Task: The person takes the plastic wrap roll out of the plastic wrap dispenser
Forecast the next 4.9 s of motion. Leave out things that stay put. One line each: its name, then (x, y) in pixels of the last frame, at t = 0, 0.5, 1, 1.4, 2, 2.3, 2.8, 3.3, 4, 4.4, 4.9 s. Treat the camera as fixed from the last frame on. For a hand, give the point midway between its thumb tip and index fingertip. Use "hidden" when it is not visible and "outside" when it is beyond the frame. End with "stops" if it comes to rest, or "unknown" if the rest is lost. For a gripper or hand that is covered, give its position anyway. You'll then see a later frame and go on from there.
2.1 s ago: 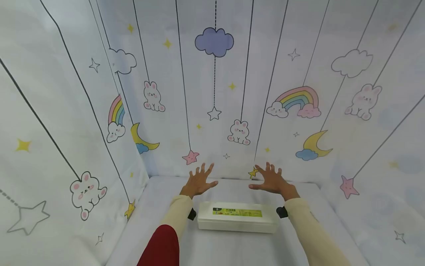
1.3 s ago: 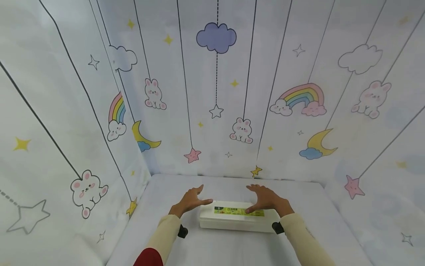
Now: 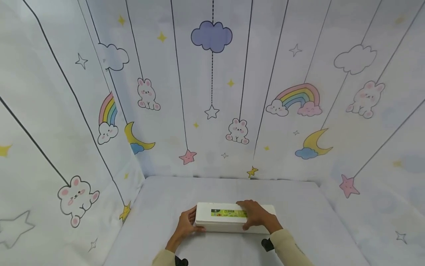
white dispenser lid with yellow-green label: (236, 214) (236, 214) (237, 213) (237, 211) (242, 207) (243, 206) (246, 204) (249, 203) (255, 203) (259, 203) (263, 202)
right hand: (241, 217) (241, 218) (241, 217) (243, 216) (247, 213) (248, 211) (250, 210) (253, 211) (258, 211) (260, 211) (265, 211)

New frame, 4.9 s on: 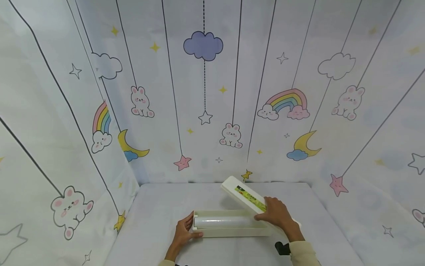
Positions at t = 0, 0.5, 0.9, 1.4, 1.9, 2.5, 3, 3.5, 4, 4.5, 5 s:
white dispenser lid with yellow-green label: (258, 204) (261, 204) (263, 204) (266, 206) (269, 205) (274, 206) (278, 207) (281, 209) (285, 211) (288, 213) (292, 215)
right hand: (260, 212) (262, 212) (264, 213) (267, 214) (270, 214) (276, 215) (279, 216) (282, 216) (285, 219) (289, 221) (292, 223)

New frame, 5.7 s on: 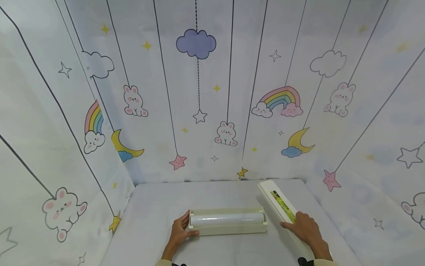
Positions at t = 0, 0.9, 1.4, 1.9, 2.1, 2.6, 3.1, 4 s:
white dispenser lid with yellow-green label: (290, 216) (292, 221) (293, 224) (292, 227) (292, 229) (290, 232) stops
right hand: (290, 225) (293, 230) (294, 234) (294, 238) (293, 240) (292, 244) (291, 247) (291, 248)

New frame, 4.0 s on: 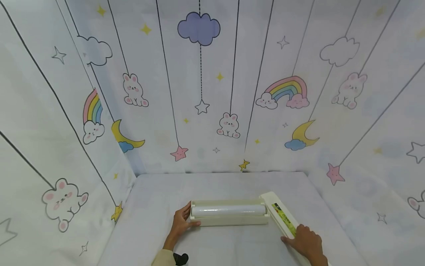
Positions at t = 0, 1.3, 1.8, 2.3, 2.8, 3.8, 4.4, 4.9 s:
white dispenser lid with yellow-green label: (290, 227) (283, 221) stops
plastic wrap roll: (228, 210) (228, 210) (228, 210) (227, 209) (227, 210) (228, 209) (229, 203) (231, 197)
right hand: (292, 241) (263, 191) (253, 208) (251, 211) (248, 211) (253, 209) (254, 206) (256, 201)

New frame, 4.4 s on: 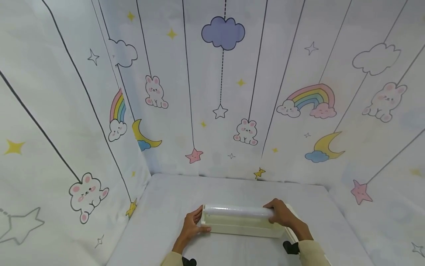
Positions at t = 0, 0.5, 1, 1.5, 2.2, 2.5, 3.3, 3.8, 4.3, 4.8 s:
plastic wrap roll: (242, 211) (244, 205) (243, 199) (244, 194) (242, 191) (242, 191) (241, 191) stops
right hand: (269, 217) (271, 212) (269, 206) (269, 201) (267, 196) (268, 196) (265, 196) (265, 196) (263, 197) (261, 197)

